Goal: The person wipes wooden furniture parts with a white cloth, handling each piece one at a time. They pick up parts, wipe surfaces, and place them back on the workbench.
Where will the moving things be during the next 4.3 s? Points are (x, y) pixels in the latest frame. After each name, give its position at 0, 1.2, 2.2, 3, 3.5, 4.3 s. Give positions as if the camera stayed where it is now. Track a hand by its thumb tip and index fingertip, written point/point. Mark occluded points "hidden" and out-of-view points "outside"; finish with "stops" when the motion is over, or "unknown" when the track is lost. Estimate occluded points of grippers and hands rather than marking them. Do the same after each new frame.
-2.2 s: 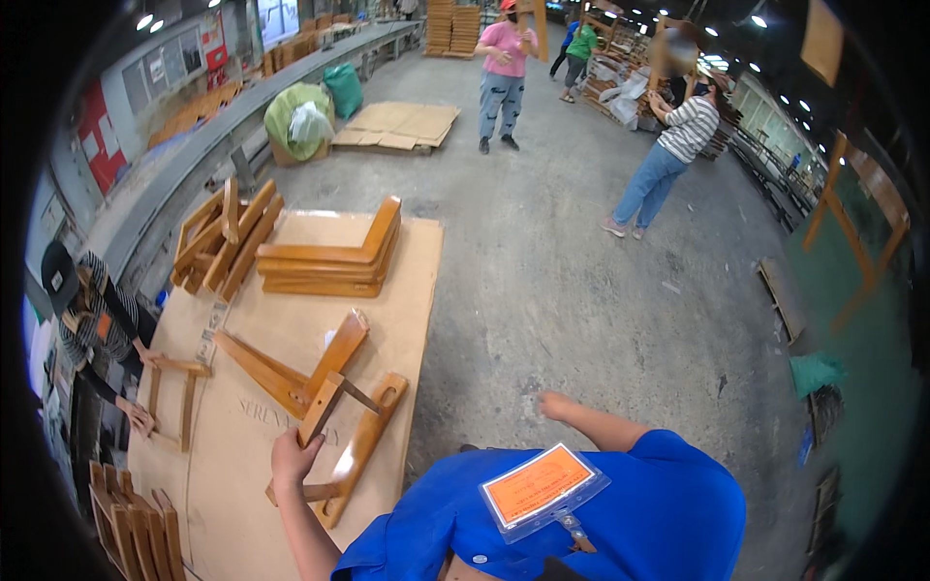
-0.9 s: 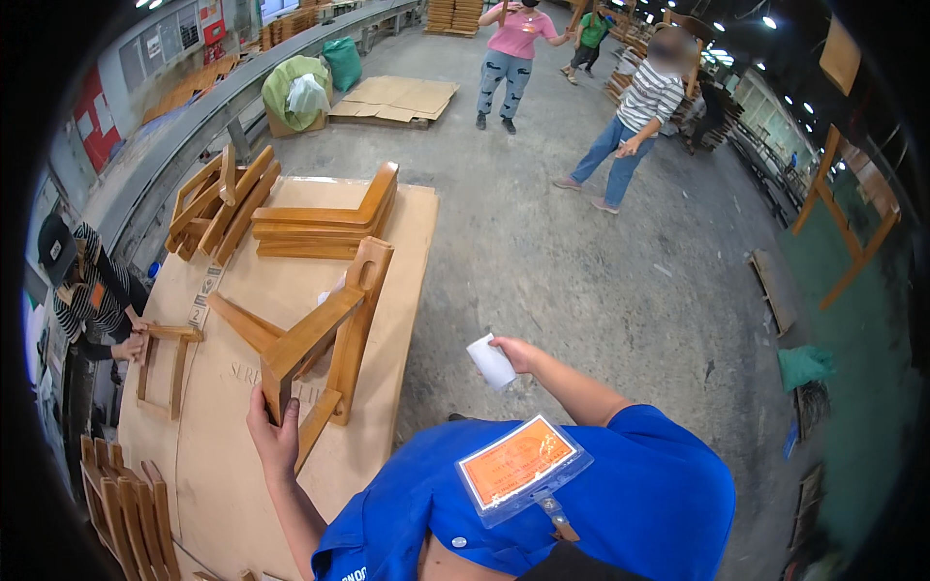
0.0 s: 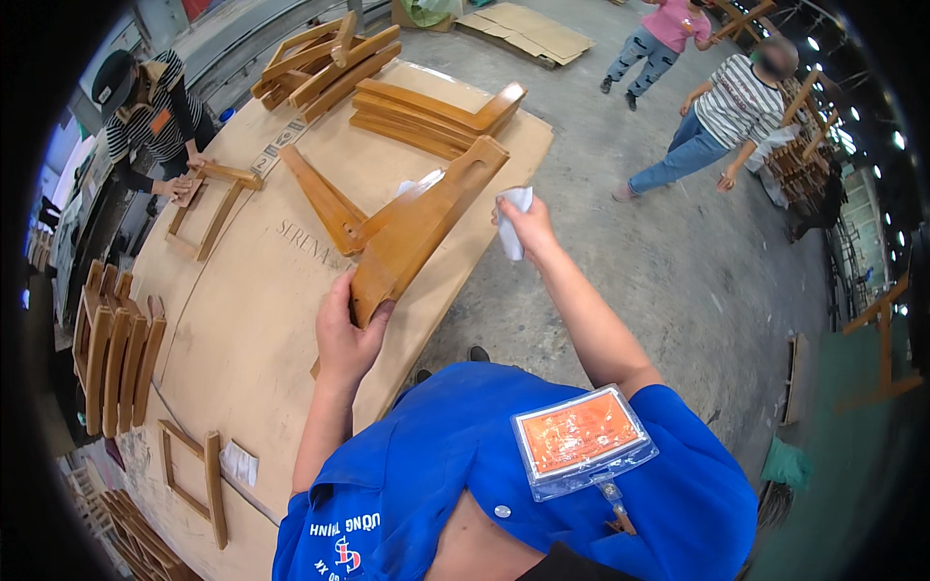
varnished wooden frame with slotted rail: (414, 232) (410, 234) (411, 221) (390, 214) (331, 364) (346, 381)
folded white cloth: (513, 221) (484, 188) (472, 186) (500, 160) (442, 291) (378, 330)
left hand: (387, 304)/(362, 270) (392, 299)/(361, 267) (399, 274)/(370, 246) (358, 289)/(330, 265) (278, 383)/(275, 386) (284, 367)/(284, 376)
right hand: (500, 200)/(500, 197) (464, 188)/(471, 191) (457, 182)/(463, 184) (488, 144)/(487, 143) (426, 289)/(421, 286) (389, 346)/(371, 350)

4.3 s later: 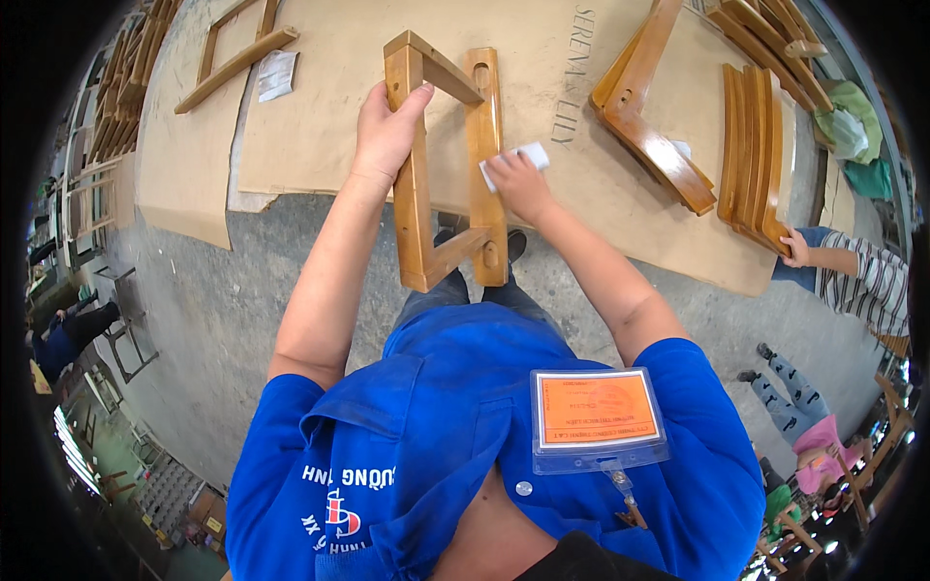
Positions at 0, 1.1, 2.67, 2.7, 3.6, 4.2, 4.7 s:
varnished wooden frame with slotted rail: (448, 167) (449, 163) (440, 162) (440, 163) (485, 170) (486, 194) (461, 228)
folded white cloth: (516, 164) (504, 136) (523, 150) (522, 160) (492, 137) (499, 224) (515, 233)
left hand: (429, 85)/(415, 86) (454, 89)/(433, 84) (436, 96)/(420, 89) (435, 95)/(419, 87) (428, 94)/(399, 48) (497, 206)/(520, 182) (485, 196)/(494, 188)
right hand: (502, 183)/(489, 163) (489, 154)/(474, 132) (501, 171)/(489, 149) (501, 172)/(488, 149) (474, 151)/(470, 125) (500, 231)/(494, 215) (517, 216)/(525, 203)

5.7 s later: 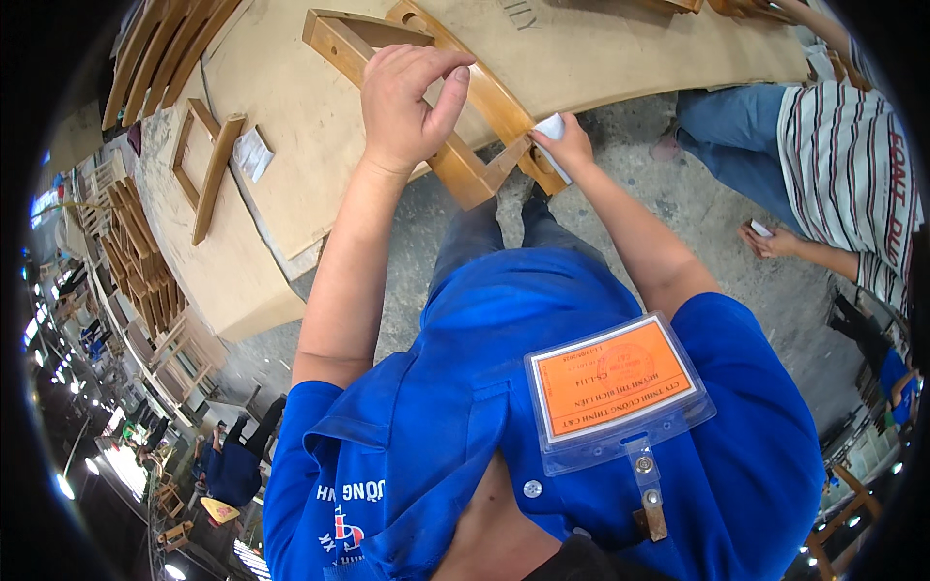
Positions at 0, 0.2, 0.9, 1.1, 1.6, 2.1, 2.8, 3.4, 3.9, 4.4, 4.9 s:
varnished wooden frame with slotted rail: (462, 119) (461, 110) (467, 119) (465, 123) (476, 140) (499, 156) (494, 139) (505, 128) (517, 141) (503, 137) (485, 132)
folded white cloth: (551, 142) (548, 139) (566, 134) (568, 149) (601, 185) (623, 209) (616, 165) (611, 172) (623, 172) (588, 166) (597, 163)
left hand: (464, 71)/(467, 66) (465, 66)/(468, 61) (474, 62)/(472, 57) (477, 64)/(478, 56) (488, 66)/(491, 57) (513, 88)/(507, 72) (531, 111)/(474, 111) (555, 81)/(497, 86) (559, 85)/(507, 92) (542, 77)/(492, 88) (525, 77)/(479, 87)
right hand: (527, 131)/(554, 111) (527, 135)/(554, 115) (536, 137)/(558, 121) (539, 147)/(557, 129) (568, 176)/(585, 158) (601, 201)/(616, 185) (600, 176)/(589, 154) (600, 189)/(585, 162) (624, 188)/(613, 160) (606, 181)/(585, 154) (603, 175)/(584, 150)

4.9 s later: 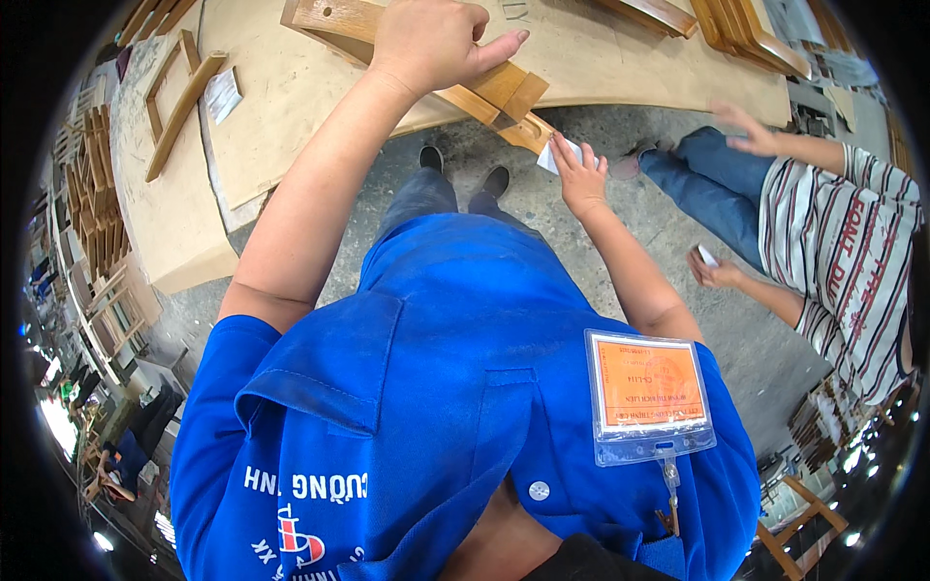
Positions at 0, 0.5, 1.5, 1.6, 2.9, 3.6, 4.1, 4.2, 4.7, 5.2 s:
varnished wooden frame with slotted rail: (458, 84) (448, 98) outside outside outside stops
folded white cloth: (561, 155) (545, 148) (546, 84) (525, 81) (479, 41) (471, 44) (473, 45) (475, 46) (479, 50) (488, 50)
left hand: (512, 38)/(463, 41) (498, 47)/(446, 53) outside outside outside outside outside outside outside outside
right hand: (565, 169)/(550, 141) (554, 165)/(540, 137) (549, 98)/(538, 71) (535, 96)/(523, 70) (486, 60)/(484, 30) (474, 55)/(469, 33) (477, 58)/(470, 33) (479, 60)/(472, 34) (479, 59)/(472, 36) (489, 66)/(476, 41)

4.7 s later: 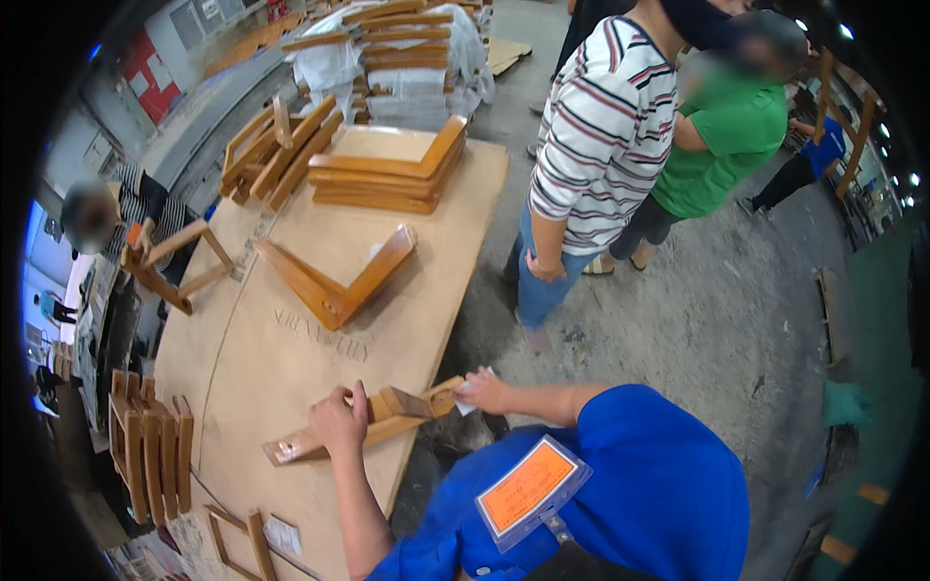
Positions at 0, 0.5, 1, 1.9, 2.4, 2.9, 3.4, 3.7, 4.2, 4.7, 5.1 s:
varnished wooden frame with slotted rail: (372, 421) (370, 425) (373, 419) (374, 424) (378, 435) (382, 430) (377, 431) (376, 431) (377, 433) (381, 436) (387, 433)
folded white cloth: (468, 397) (475, 395) (470, 398) (473, 398) (469, 403) (472, 402) (466, 410) (460, 415) (462, 405) (458, 409) (473, 411)
left hand: (358, 384)/(349, 399) (365, 381)/(355, 398) (359, 380)/(351, 395) (360, 382)/(348, 397) (377, 382)/(365, 397) (383, 383)/(373, 400) (381, 383)/(372, 400) (377, 382)/(368, 400) (378, 384)/(369, 400) stops

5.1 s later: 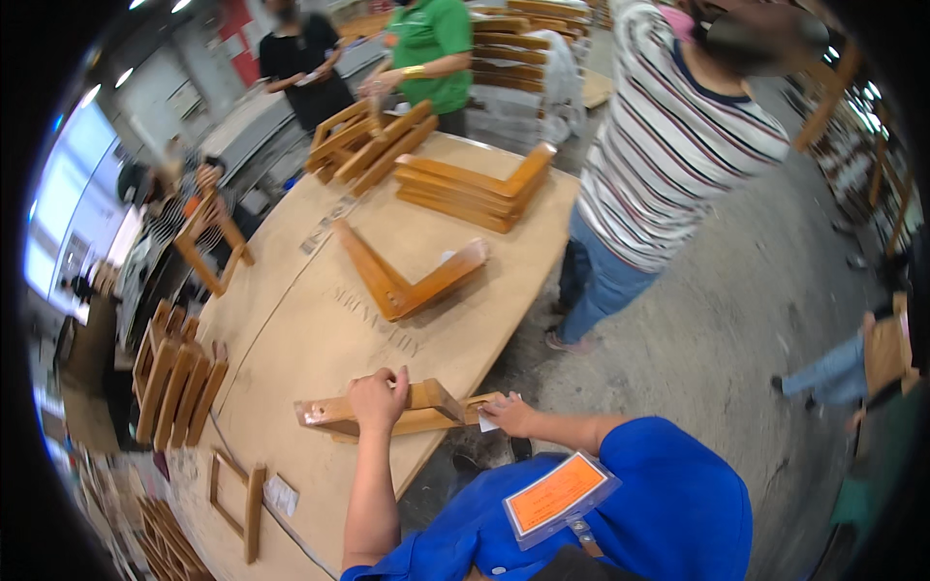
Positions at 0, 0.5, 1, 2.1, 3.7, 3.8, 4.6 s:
varnished wooden frame with slotted rail: (400, 411) (409, 412) (412, 409) (407, 400) (319, 420) (319, 419) (308, 435)
folded white cloth: (490, 418) (506, 412) (522, 406) (521, 369) (326, 404) (325, 403) (332, 386)
left hand: (401, 369)/(391, 383) (391, 366)/(381, 381) (391, 359)/(380, 375) (370, 372)/(369, 389) (362, 429)/(344, 405) (357, 431)/(341, 408) (308, 442)/(277, 421)
right hand: (497, 424)/(479, 413) (513, 424)/(492, 407) (529, 417)/(511, 400) (508, 360)/(507, 361) (327, 442)/(309, 379) (324, 442)/(306, 382) (341, 400)/(312, 383)

